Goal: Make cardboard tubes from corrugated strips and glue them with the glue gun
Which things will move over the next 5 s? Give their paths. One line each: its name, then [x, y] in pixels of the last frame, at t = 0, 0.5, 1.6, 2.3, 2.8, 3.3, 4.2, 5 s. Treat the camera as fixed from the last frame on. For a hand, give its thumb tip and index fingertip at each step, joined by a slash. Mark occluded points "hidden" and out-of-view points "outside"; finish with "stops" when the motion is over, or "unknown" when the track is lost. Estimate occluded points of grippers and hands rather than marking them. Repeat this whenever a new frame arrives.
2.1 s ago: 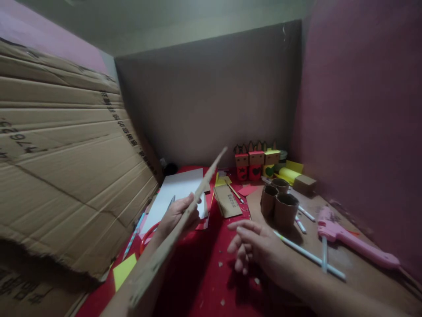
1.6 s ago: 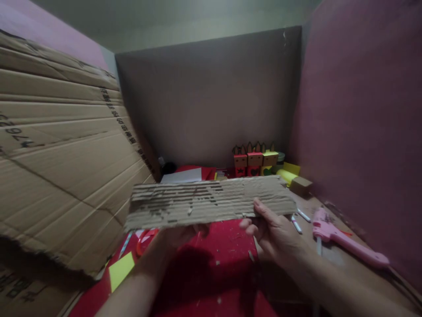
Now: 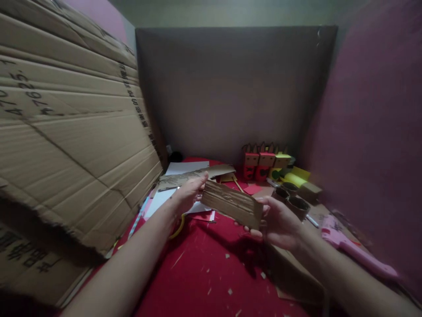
short rectangular cardboard piece: [231, 204] [234, 200] [246, 220] [247, 210] [252, 201] [259, 196] [256, 202] [253, 206]
scissors with red and yellow handles: [177, 224] [177, 224] [176, 218] [172, 229] [199, 242] [204, 250] [213, 265] [215, 265]
left hand: [209, 177]/[211, 184] [216, 197]/[213, 196] [186, 207]/[184, 199] [180, 242]/[171, 219] [203, 233]/[199, 250] unknown
right hand: [257, 201]/[252, 208] [253, 198]/[251, 198] [250, 220]/[245, 214] [256, 228]/[250, 210] [259, 214]/[251, 204] [262, 207]/[258, 200] [257, 214]/[254, 206] [254, 222]/[247, 211]

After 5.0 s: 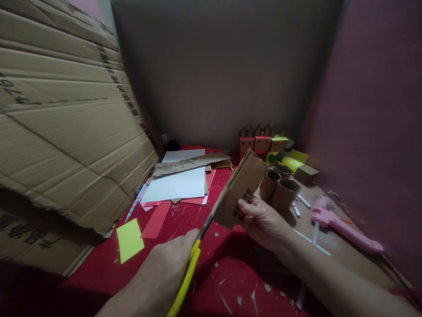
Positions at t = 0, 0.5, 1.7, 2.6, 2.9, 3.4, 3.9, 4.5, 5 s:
short rectangular cardboard piece: [240, 189] [235, 195] [249, 204] [232, 208] [231, 211] [229, 214] [230, 209] [231, 213] [230, 213]
scissors with red and yellow handles: [198, 242] [201, 242] [201, 257] [199, 254] [198, 255] [198, 257] [194, 249] [202, 252] [200, 253]
left hand: [195, 254]/[201, 251] [191, 250]/[202, 241] [194, 265]/[198, 232] [195, 260]/[205, 228] [194, 259]/[205, 226] [193, 263]/[205, 245] [190, 257]/[196, 224] [201, 252]/[214, 226] [194, 254]/[206, 235]
right hand: [238, 203]/[233, 194] [235, 209]/[229, 198] [257, 207]/[253, 195] [239, 206]/[238, 195] [238, 207]/[234, 198] [239, 206]/[237, 197] [252, 185]/[243, 186] [247, 191]/[237, 193] [245, 194]/[235, 191]

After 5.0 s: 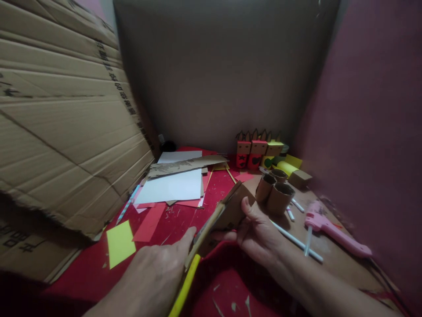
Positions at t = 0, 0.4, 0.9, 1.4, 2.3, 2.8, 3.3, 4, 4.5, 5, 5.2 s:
short rectangular cardboard piece: [226, 217] [226, 217] [226, 216] [225, 216] [227, 217] [226, 217] [239, 210] [229, 207] [234, 204] stops
scissors with red and yellow handles: [194, 257] [194, 255] [196, 256] [193, 257] [198, 248] [201, 243] [168, 213] [199, 200] [176, 201] stops
thin cardboard offcut: [204, 234] [206, 231] [205, 231] [204, 233] [205, 242] [204, 241] [172, 286] [172, 286] [193, 268] hidden hidden
left hand: [189, 259]/[201, 239] [187, 255]/[195, 235] [190, 256]/[196, 226] [188, 258]/[195, 227] unknown
right hand: [241, 197]/[232, 194] [243, 197]/[235, 194] [243, 197]/[235, 193] [242, 196]/[230, 195] [238, 202]/[225, 196] [237, 201]/[225, 200] [234, 218]/[232, 208] [229, 209]/[217, 206] [245, 191]/[216, 203] [245, 192]/[217, 207] [245, 193]/[219, 206]

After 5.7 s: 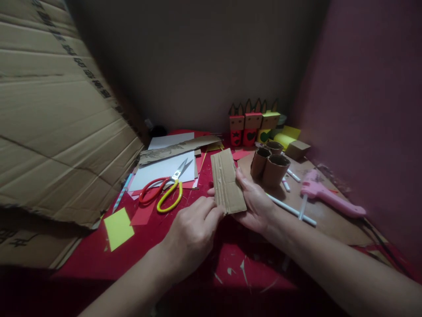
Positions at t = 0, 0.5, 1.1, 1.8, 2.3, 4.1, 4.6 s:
short rectangular cardboard piece: [228, 182] [228, 184] [227, 183] [229, 176] [232, 173] [218, 191] [215, 182]
right hand: [238, 168]/[214, 178] [228, 174]/[215, 182] [223, 192]/[211, 187] [224, 187]/[212, 181] [224, 195]/[219, 182] [222, 189]/[203, 210] [212, 198]/[199, 189]

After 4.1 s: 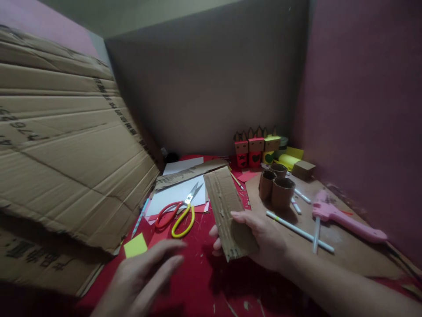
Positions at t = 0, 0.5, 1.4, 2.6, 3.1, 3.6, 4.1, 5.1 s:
short rectangular cardboard piece: [229, 215] [226, 206] [229, 220] [234, 204] [236, 203] [236, 204] [236, 204] [222, 219]
right hand: [233, 213]/[217, 234] [224, 222]/[213, 213] [224, 234]/[213, 223] [233, 215]/[224, 222] [233, 212]/[221, 214] [234, 215]/[223, 215] [233, 213]/[223, 214] [235, 210]/[227, 205]

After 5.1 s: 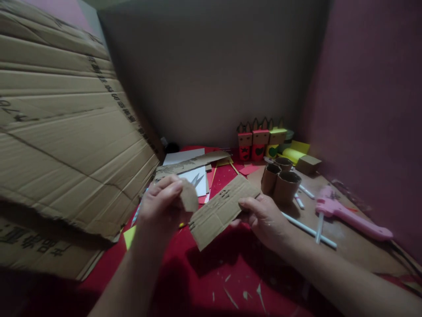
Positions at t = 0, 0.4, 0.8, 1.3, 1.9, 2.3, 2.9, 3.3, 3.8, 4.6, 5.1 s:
short rectangular cardboard piece: [224, 211] [221, 217] [229, 219] [236, 209] [236, 207] [234, 207] [237, 207] [239, 205] [237, 205] [244, 187] [242, 193]
right hand: [237, 203]/[230, 198] [238, 206]/[231, 204] [229, 218]/[221, 209] [234, 230]/[230, 227] [232, 224]/[218, 217] [233, 218]/[223, 213] [233, 217]/[223, 209] [234, 221]/[226, 223] [235, 206]/[229, 209] [238, 190]/[234, 196] [239, 186]/[236, 186]

